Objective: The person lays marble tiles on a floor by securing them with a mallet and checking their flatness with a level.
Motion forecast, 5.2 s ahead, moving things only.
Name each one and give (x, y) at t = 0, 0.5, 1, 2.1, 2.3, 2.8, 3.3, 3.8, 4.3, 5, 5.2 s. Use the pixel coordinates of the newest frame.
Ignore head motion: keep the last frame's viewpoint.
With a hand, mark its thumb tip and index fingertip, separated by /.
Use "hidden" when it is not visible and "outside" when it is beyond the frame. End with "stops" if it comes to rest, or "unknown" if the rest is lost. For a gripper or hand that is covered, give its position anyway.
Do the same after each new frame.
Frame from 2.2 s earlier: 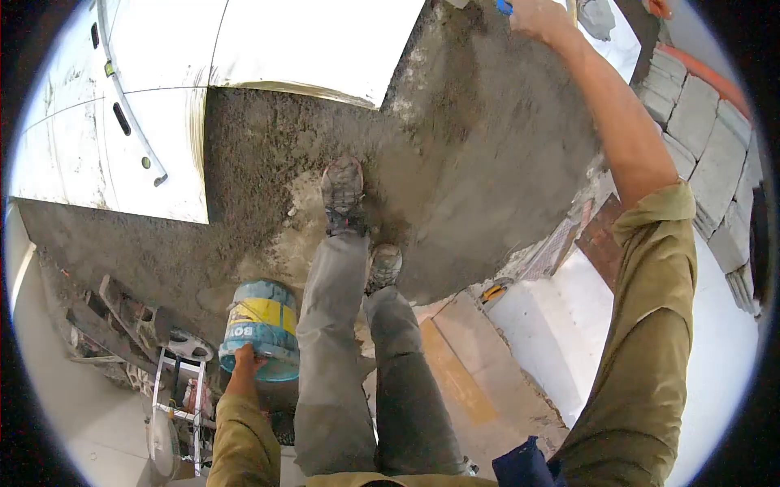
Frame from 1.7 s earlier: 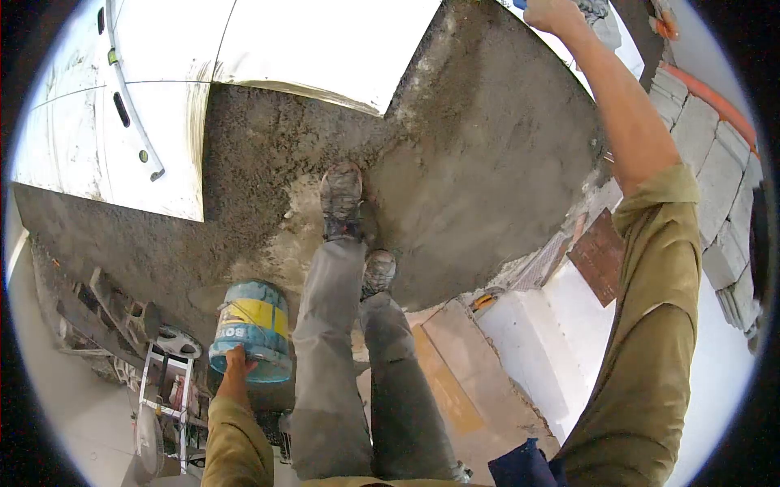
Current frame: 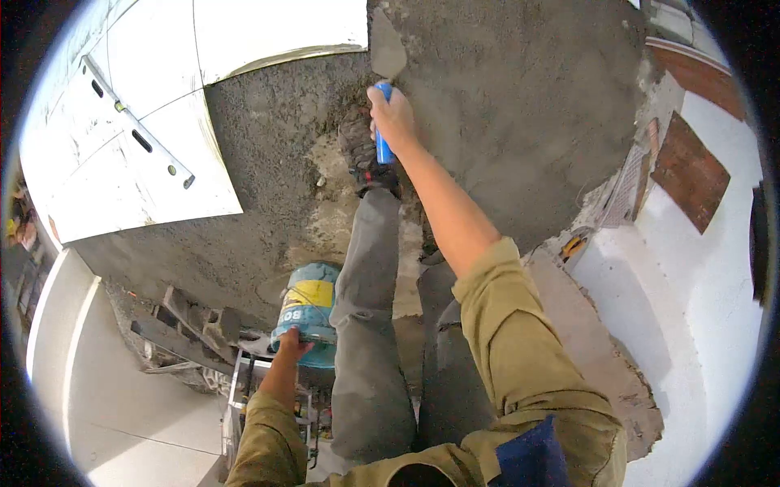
blue-handled trowel: (385, 83) (402, 65) (417, 37) outside outside outside (533, 26) (500, 9) outside outside outside
teal bucket with yellow label: (308, 314) (309, 312) (309, 314) (299, 329) (294, 332) (292, 328) (313, 338) (319, 346) (293, 324) (301, 319) (302, 320)
left hand: (296, 323)/(301, 329) (309, 346)/(298, 332) (305, 323)/(300, 325) (279, 331)/(278, 334) (285, 329)/(285, 328) (282, 325)/(284, 324) (286, 324)/(287, 328) (288, 325)/(284, 328) (283, 325)/(276, 333) (287, 325)/(282, 338) (288, 330)/(280, 340)
right hand: (369, 88)/(373, 101) (388, 70)/(393, 85) (403, 41)/(409, 56) outside outside outside (525, 35)/(527, 39) (498, 14)/(510, 13) outside outside outside

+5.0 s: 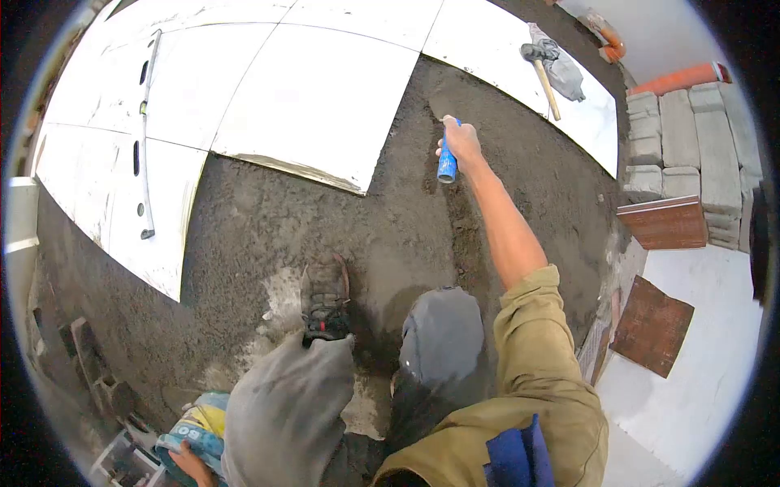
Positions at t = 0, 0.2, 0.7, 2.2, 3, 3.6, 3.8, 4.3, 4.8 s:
blue-handled trowel: (448, 122) (440, 111) (446, 120) (513, 210) (426, 323) (398, 303) (373, 302) (287, 343) (486, 424)
teal bucket with yellow label: (199, 441) (200, 442) (203, 445) (178, 441) (216, 450) (211, 457) (209, 459) (205, 465) (204, 477)
left hand: (181, 438)/(172, 447) (180, 443)/(169, 448) (184, 444)/(174, 444) (177, 412)/(170, 414) (181, 434)/(180, 441) (184, 435)/(177, 442) (184, 437)/(179, 443) (187, 434)/(175, 438) (205, 462)/(186, 459)
right hand: (447, 118)/(444, 134) (434, 108)/(436, 124) (441, 121)/(449, 135) (509, 213)/(510, 211) (428, 332)/(434, 325) (386, 315)/(391, 315) (366, 313)/(383, 305) (288, 358)/(302, 345) (476, 431)/(479, 434)

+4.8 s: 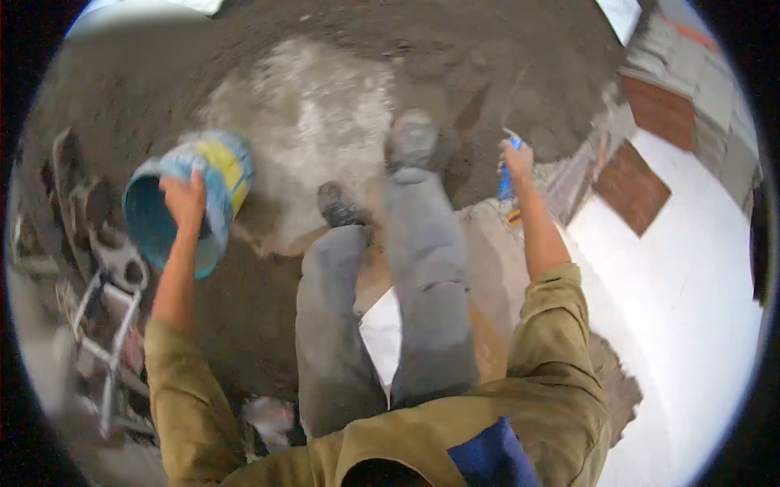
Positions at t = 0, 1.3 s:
blue-handled trowel: (511, 136) (487, 71)
teal bucket with yellow label: (189, 201) (203, 194)
left hand: (198, 170)/(173, 178) (205, 185)/(175, 188)
right hand: (501, 142)/(503, 149) (478, 80)/(479, 82)

